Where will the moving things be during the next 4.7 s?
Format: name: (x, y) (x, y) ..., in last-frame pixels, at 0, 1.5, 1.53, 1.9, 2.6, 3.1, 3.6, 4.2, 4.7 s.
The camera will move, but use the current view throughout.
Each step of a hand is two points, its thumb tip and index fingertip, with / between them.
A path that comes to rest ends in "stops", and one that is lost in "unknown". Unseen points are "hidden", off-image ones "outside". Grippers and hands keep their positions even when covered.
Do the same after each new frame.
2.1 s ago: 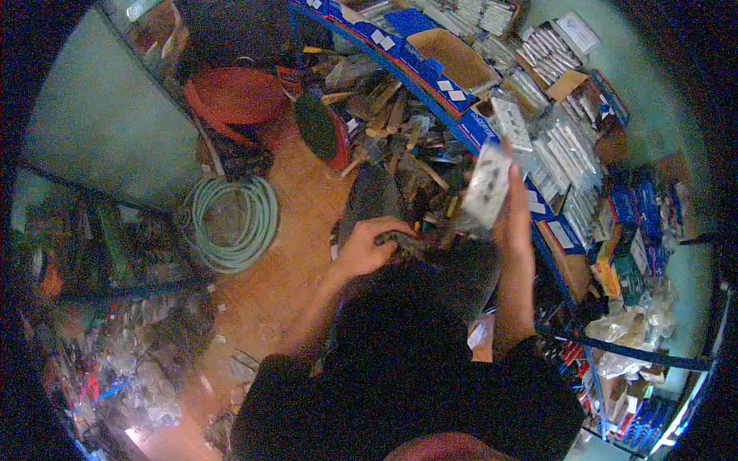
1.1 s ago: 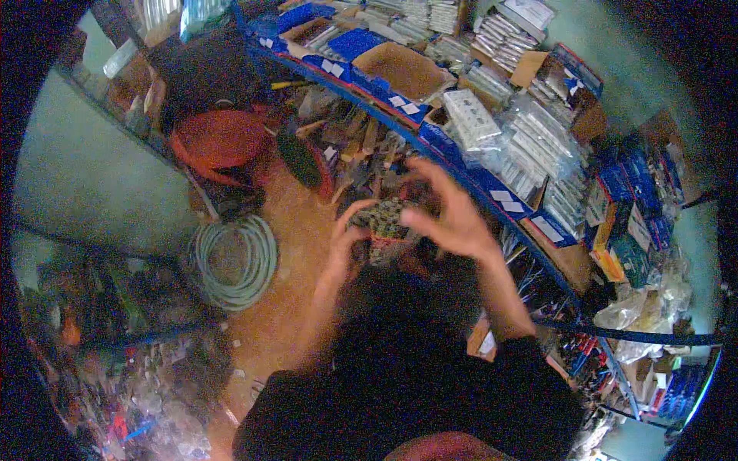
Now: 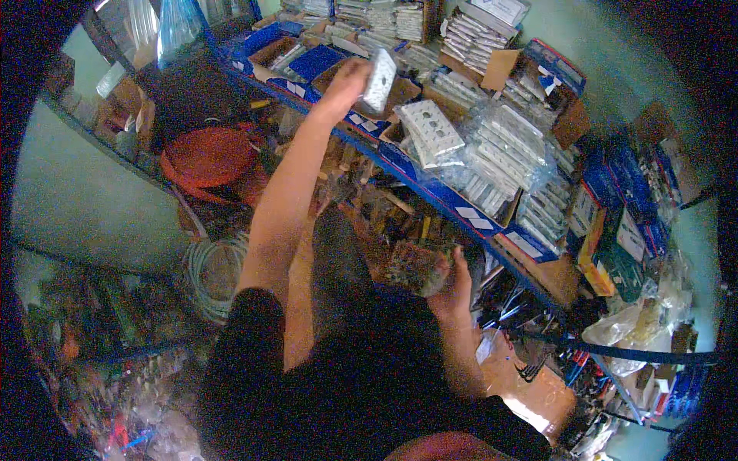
dark patterned cloth: (417, 267) (392, 263) (394, 267) (374, 267) (389, 213) (358, 177) (583, 219) (553, 213) (553, 213)
white switch plate in plastic wrap: (378, 81) (417, 187) (416, 189) (417, 199) (390, 236) (383, 231) (472, 290) (434, 206) (391, 95)
left hand: (368, 71)/(373, 73) (392, 230)/(393, 185) (391, 233)/(391, 186) (349, 262)/(344, 231) (411, 217)/(425, 187) (362, 172)/(365, 155) (583, 226)/(588, 198) (406, 216)/(405, 198) (374, 103)/(374, 98)
right hand: (462, 247)/(432, 240) (399, 213)/(415, 186) (407, 211)/(417, 191) (439, 208)/(407, 185) (414, 220)/(384, 204) (381, 234)/(379, 210) (491, 287)/(455, 264) (453, 235)/(454, 216) (441, 292)/(442, 274)

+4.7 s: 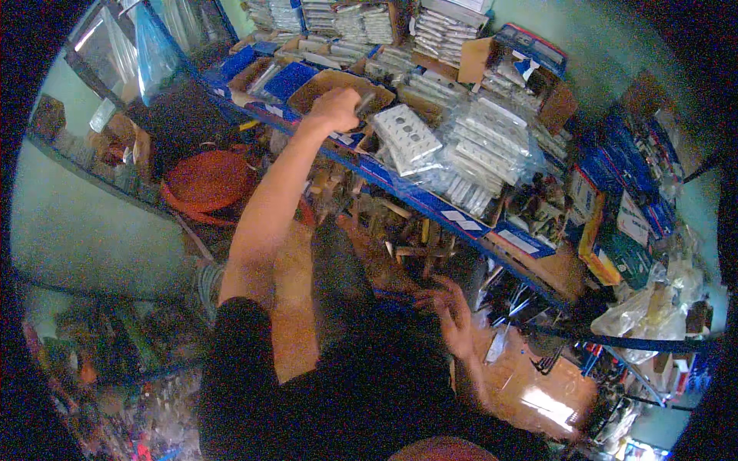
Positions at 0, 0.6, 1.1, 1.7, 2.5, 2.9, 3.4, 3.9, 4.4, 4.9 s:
white switch plate in plastic wrap: (406, 135) (411, 137) (406, 141) (341, 81) (367, 114) (363, 111) (363, 111) (363, 111) (363, 111) hidden
white switch plate in plastic wrap: (363, 105) (387, 107) (387, 107) (387, 107) hidden hidden hidden hidden hidden hidden
stack of wrapped white switch plates: (495, 134) (495, 134) (495, 134) (495, 134) (495, 134) (490, 134) (467, 112) (382, 113) (309, 68) (357, 108)
left hand: (351, 114)/(351, 109) (397, 124)/(381, 111) (393, 131)/(382, 110) (341, 93)/(328, 73) (361, 112)/(354, 108) (380, 120)/(376, 103) (407, 155)/(397, 136) (389, 126)/(364, 107) (321, 70)/(290, 56) (355, 110)/(347, 95)
right hand: (435, 299)/(435, 281) (425, 258)/(426, 233) (427, 193)/(413, 163) (369, 205)/(364, 174) (470, 231)/(475, 209) (484, 162)/(493, 107) (473, 153)/(491, 101) (403, 165)/(437, 98) (430, 168)/(442, 134) (430, 166)/(440, 140)

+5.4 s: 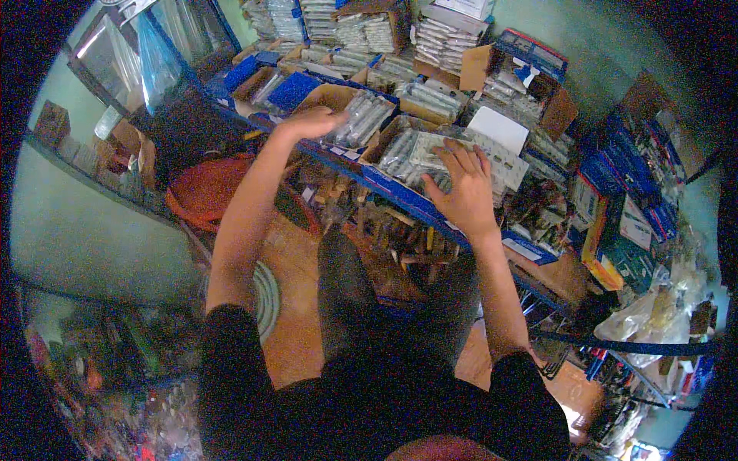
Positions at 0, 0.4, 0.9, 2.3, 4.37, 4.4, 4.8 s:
wrapped white socket plate: (429, 150) (432, 142) (348, 145) (346, 119) hidden hidden hidden
bundle of wrapped white socket plates: (503, 165) (503, 165) (468, 162) (469, 155) (271, 93) (271, 90) (319, 97)
left hand: (336, 115)/(321, 124) (375, 159)/(375, 144) (339, 136)/(333, 124) (351, 113)/(336, 95) (281, 88)/(265, 82) (281, 87)/(265, 81) (323, 107)/(315, 94)
right hand: (421, 176)/(429, 149) (444, 165)/(444, 147) (457, 184)/(476, 141) (473, 182)/(495, 135) (318, 122)/(321, 116) (317, 122)/(321, 115) (338, 134)/(335, 118)

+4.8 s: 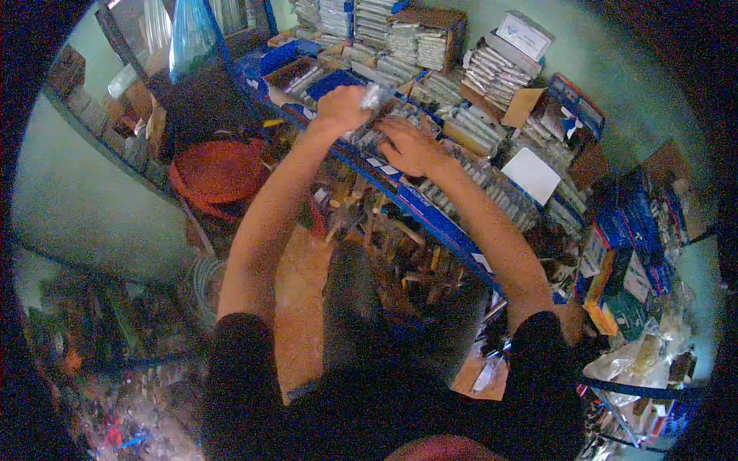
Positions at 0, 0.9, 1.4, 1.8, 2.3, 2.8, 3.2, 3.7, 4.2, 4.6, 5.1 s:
dark patterned cloth: (559, 256) (559, 256) (559, 256) (559, 256) (559, 256) (559, 256) (559, 256) (536, 272) (406, 280) (354, 275) (332, 232)
bundle of wrapped white socket plates: (369, 101) (378, 114) stops
small wrapped white plate: hidden (302, 82) (302, 82) (312, 74) (309, 69) (307, 77) (302, 80) stops
left hand: (370, 113)/(364, 97) (353, 149)/(328, 141) (323, 114)/(304, 104) (305, 78)/(305, 74) (298, 72)/(300, 68) (300, 77)/(301, 75) (337, 103)/(341, 96) (458, 280)/(466, 252) (353, 292)/(382, 271) (328, 249)/(340, 240) (276, 204)/(284, 200)
right hand: (384, 146)/(382, 127) (485, 258)/(480, 242) (468, 310)/(465, 302) (466, 310)/(465, 302) (468, 309)/(465, 299) (458, 315)/(457, 306) (543, 280)/(550, 266) (569, 281)/(579, 278) (446, 282)/(457, 274) (381, 297)/(387, 269) (360, 254)/(364, 229)

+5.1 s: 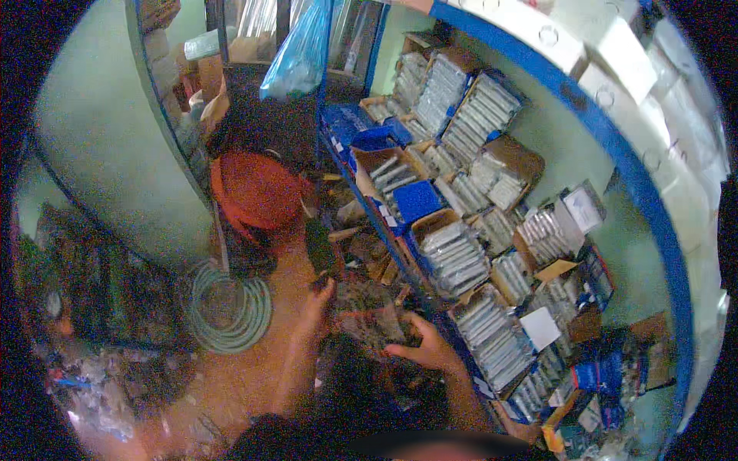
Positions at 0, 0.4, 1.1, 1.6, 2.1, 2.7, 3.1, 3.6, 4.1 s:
dark patterned cloth: (367, 315) (360, 254) (370, 227) (421, 262) (476, 390) (461, 352) (419, 337) (411, 341) (474, 399)
left hand: (333, 279)/(337, 274) (306, 192)/(314, 199) (304, 123)/(338, 142) (397, 251)/(399, 223) (457, 406)/(472, 370) (421, 313)/(425, 302) (371, 331)/(385, 305) (374, 299)/(373, 290) (452, 374)/(439, 368)
right hand: (391, 347)/(398, 326) (396, 311)/(404, 277) (409, 211)/(397, 203) (472, 289)/(476, 271) (515, 409)/(508, 392) (525, 335)/(529, 324) (468, 355)/(480, 333) (472, 375)/(483, 376) (548, 413)/(547, 407)

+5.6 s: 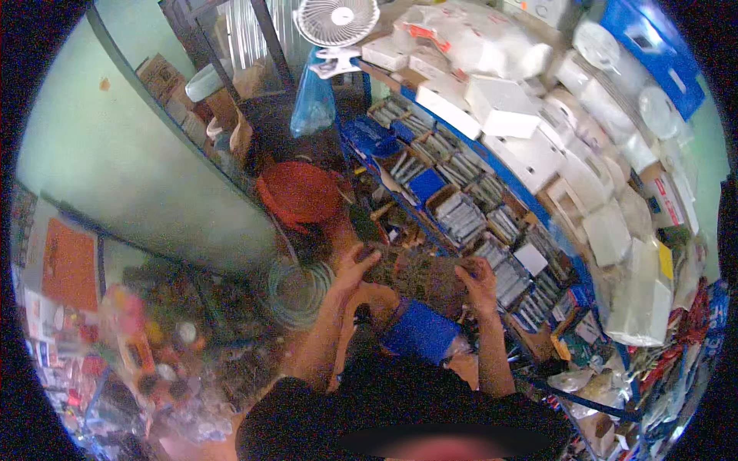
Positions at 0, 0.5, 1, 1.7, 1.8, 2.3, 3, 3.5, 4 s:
dark patterned cloth: (417, 278) (359, 251) (368, 262) (470, 301) (477, 307) (497, 311) (503, 293) (468, 287) (510, 277)
white square junction box: (502, 106) (502, 106) (502, 106) (502, 106) (502, 106) (504, 105) (508, 233) (475, 233) (471, 221)
left hand: (378, 253)/(374, 244) (362, 247)/(365, 225) (361, 249)/(365, 221) (483, 267)/(479, 248) (501, 215)/(494, 192) (492, 128)/(511, 94) (485, 273)/(490, 224) (459, 295)/(451, 261) (484, 279)/(501, 236)
right hand: (458, 269)/(466, 261) (372, 241)/(382, 233) (380, 266)/(388, 252) (483, 284)/(467, 273) (482, 291)/(470, 279) (479, 307)/(482, 288) (499, 273)/(536, 199) (497, 256)/(492, 207) (484, 245)/(472, 210)

